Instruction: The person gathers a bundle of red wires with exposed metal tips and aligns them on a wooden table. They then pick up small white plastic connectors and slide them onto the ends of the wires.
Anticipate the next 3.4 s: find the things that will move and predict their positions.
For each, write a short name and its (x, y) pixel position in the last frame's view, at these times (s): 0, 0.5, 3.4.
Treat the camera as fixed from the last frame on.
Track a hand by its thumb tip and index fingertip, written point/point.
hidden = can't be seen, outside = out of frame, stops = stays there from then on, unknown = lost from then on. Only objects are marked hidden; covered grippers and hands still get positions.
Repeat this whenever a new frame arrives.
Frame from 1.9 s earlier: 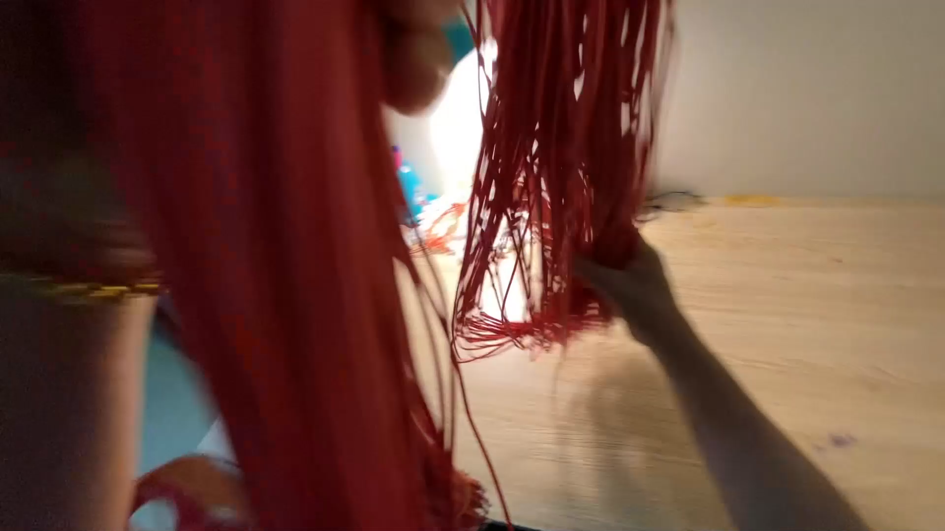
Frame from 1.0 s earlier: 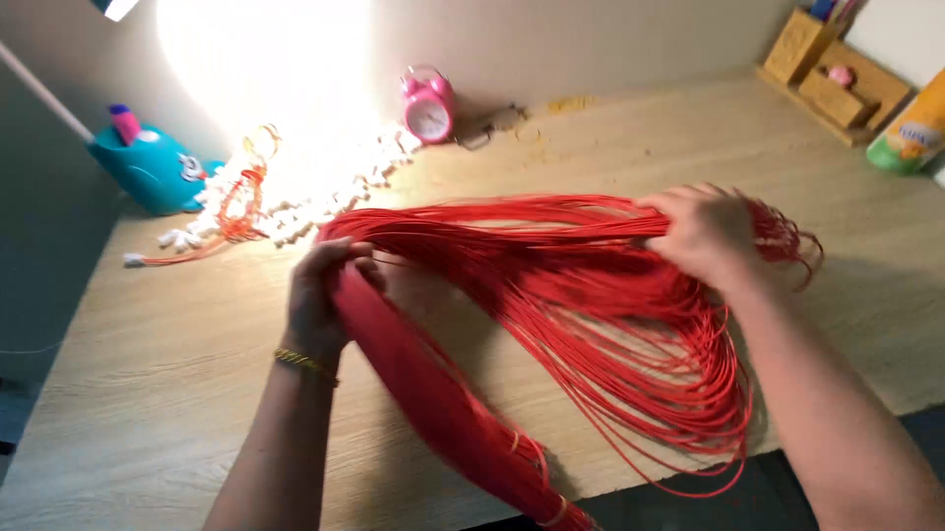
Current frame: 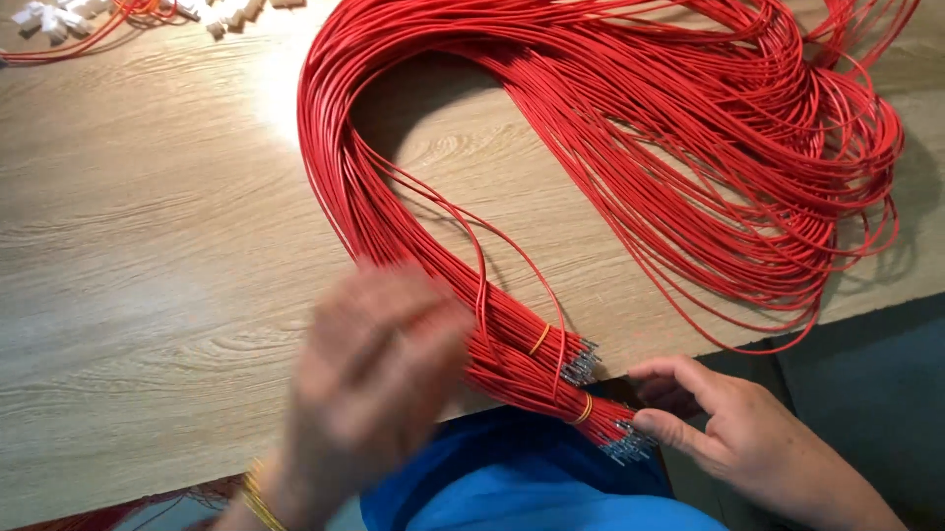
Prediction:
bundle of red wires: (591, 96) (611, 138) (724, 72)
left hand: (461, 351)/(462, 312) (557, 462)/(576, 461) (619, 164)/outside
right hand: (640, 428)/(628, 387) outside/(590, 490) unknown

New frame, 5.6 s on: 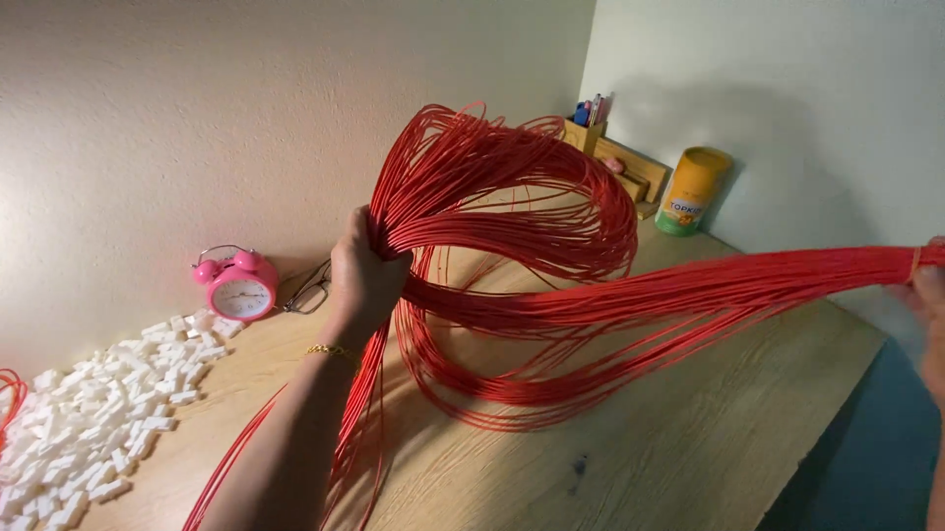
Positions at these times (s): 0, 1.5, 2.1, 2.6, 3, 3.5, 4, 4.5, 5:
bundle of red wires: (458, 236) (496, 280) (456, 291) (456, 291) (411, 306) (441, 284) (473, 282) (475, 276) (532, 320)
left hand: (398, 263)/(386, 244) (389, 316)/(381, 295) outside/(247, 449) outside outside outside outside outside outside
right hand: (906, 264)/(917, 237) (718, 303)/(708, 268) (643, 335)/(641, 301) outside outside outside (395, 525)/(404, 477) (397, 358)/(416, 353) (508, 324)/(515, 320)

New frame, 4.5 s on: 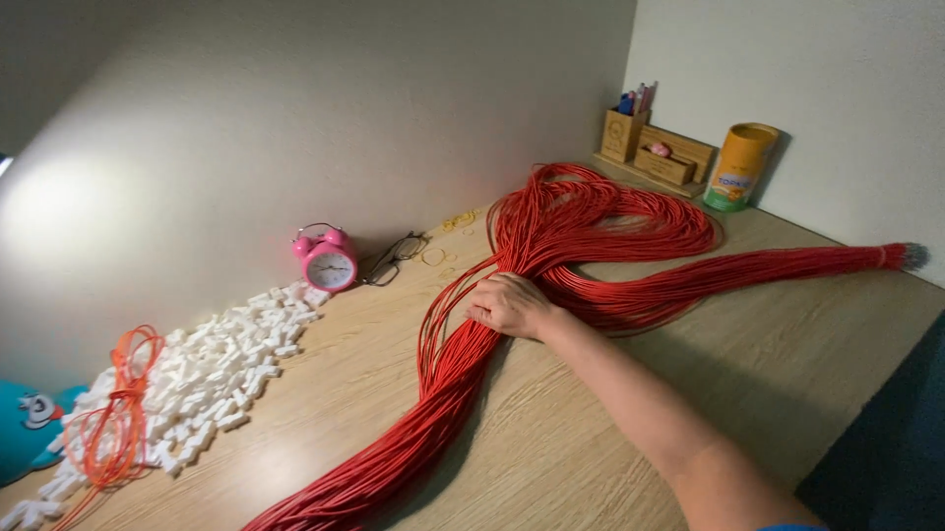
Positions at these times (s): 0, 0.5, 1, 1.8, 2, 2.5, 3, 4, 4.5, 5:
bundle of red wires: (524, 263) (581, 302) (569, 305) (563, 343) (570, 350) (589, 366) (587, 378) stops
yellow rubber band: hidden hidden hidden (278, 489) (289, 469) (316, 409) (315, 407) (301, 414) stops
left hand: (257, 519)/(267, 473) (269, 491)/(282, 457) outside (258, 519)/(238, 472) (267, 504)/(241, 462) (269, 472)/(247, 459) (303, 421)/(300, 421) (290, 428)/(295, 430) (294, 431)/(293, 437) (291, 433)/(288, 441)
right hand: (463, 315)/(478, 315) (562, 284)/(568, 282) (429, 351)/(441, 352) (309, 515)/(297, 441) (331, 481)/(324, 445) (350, 429)/(356, 404) (351, 426)/(346, 396) (348, 438)/(324, 398) stops

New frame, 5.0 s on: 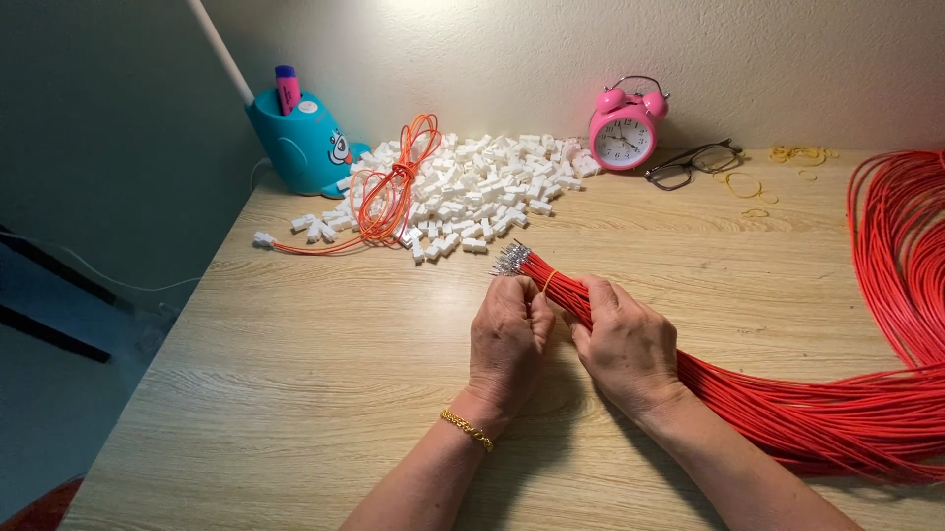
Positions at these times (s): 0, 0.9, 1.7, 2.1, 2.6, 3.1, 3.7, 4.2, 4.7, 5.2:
bundle of red wires: (827, 425) (837, 424) (833, 422) (834, 423) (835, 423) (831, 423) (834, 423) (837, 422) (846, 423) (855, 423)
left hand: (537, 295)/(532, 301) (544, 289)/(544, 291) (534, 297)/(530, 301) (528, 293)/(530, 293) (541, 288)/(540, 291) (537, 289)/(535, 296) (538, 290)/(535, 299) (536, 290)/(540, 297) (579, 309)/(569, 319) (554, 297)/(559, 278)
right hand: (575, 328)/(578, 280) (580, 324)/(581, 276) (575, 334)/(573, 284) (574, 328)/(578, 280) (572, 325)/(577, 276) (561, 327)/(572, 281) (568, 324)/(573, 283) (570, 316)/(575, 276) (575, 309)/(574, 275) (551, 284)/(552, 239)

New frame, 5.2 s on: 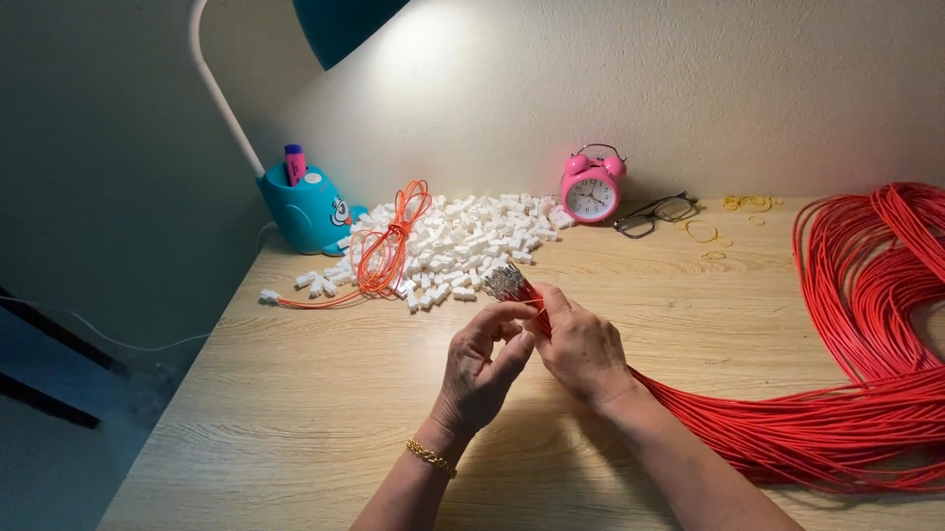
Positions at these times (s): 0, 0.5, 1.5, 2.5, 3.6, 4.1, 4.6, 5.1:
yellow rubber band: (537, 311) (539, 315) (540, 322) (555, 316) hidden (443, 314) (498, 327) (489, 328)
left hand: (532, 336)/(535, 319) (492, 334)/(499, 291) (453, 326)/(475, 289) (531, 332)/(526, 311) (539, 343)/(548, 327) (444, 309)/(451, 278) (482, 311)/(490, 298) (480, 314)/(488, 305)
right hand: (533, 326)/(532, 286) (541, 327)/(514, 308) (519, 335)/(513, 286) (535, 341)/(538, 318) (550, 346)/(534, 301) (540, 346)/(513, 307) (530, 337)/(542, 336) (528, 343)/(547, 349)

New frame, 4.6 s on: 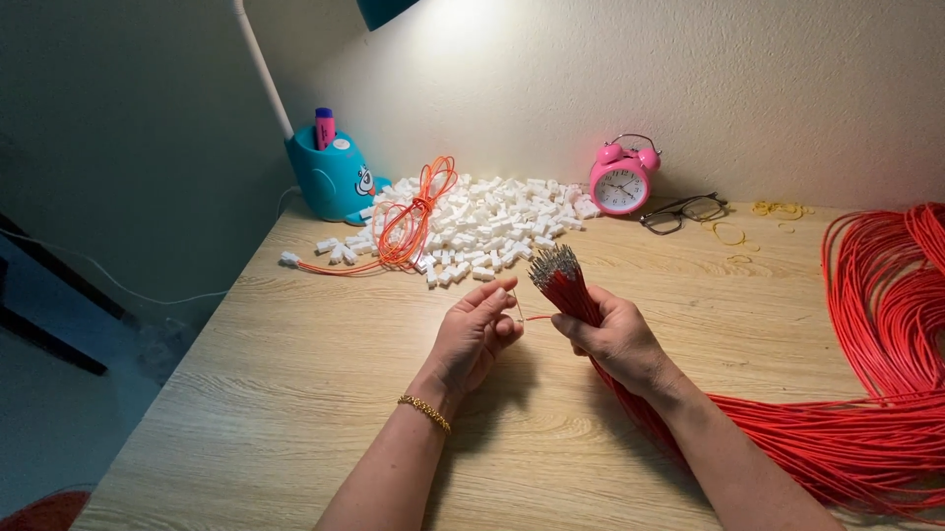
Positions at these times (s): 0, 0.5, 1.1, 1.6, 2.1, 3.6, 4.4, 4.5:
bundle of red wires: (834, 442) (835, 447) (831, 446) (931, 440) (931, 440) (846, 485) (827, 500) (825, 507)
yellow rubber band: (517, 307) (508, 307) (454, 259) (582, 297) (725, 215) hidden hidden hidden
single red wire: hidden hidden hidden hidden hidden hidden (550, 331) (536, 357)
left hand: (503, 290)/(511, 277) (500, 293)/(508, 285) (456, 259)/(455, 248) (572, 301)/(579, 305) (504, 315)/(517, 307) (551, 374)/(553, 363) (526, 364)/(543, 391) (519, 353)/(535, 365)
right hand: (550, 319)/(562, 319) (547, 325)/(565, 332) (529, 357)/(537, 349) (581, 312)/(561, 299) (730, 231)/(746, 211) (549, 365)/(552, 350) (558, 357)/(567, 355) (539, 385)/(547, 381)

